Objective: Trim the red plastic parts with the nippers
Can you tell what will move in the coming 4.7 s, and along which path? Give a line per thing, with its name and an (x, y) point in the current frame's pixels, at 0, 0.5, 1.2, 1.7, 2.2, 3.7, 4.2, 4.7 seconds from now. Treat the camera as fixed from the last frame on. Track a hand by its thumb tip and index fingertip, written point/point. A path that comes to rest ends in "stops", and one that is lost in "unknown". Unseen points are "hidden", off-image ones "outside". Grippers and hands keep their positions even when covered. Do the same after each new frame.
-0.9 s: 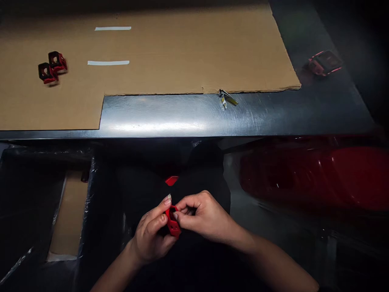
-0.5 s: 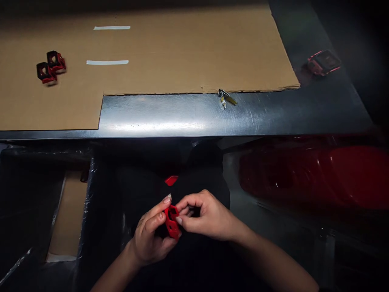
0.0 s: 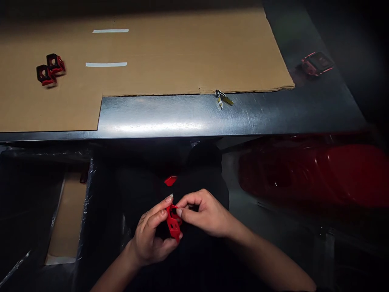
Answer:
red and black plastic part: (174, 222) (176, 223) (56, 190) (67, 176) (72, 183) hidden hidden hidden
left hand: (178, 228)/(169, 209) (176, 228)/(171, 212) (55, 184)/(58, 185) (75, 171)/(72, 172) (84, 178)/(82, 177) unknown
right hand: (177, 211)/(173, 216) (175, 210)/(177, 218) (185, 178)/(185, 177) (181, 177)/(183, 177) (180, 175)/(179, 174) unknown

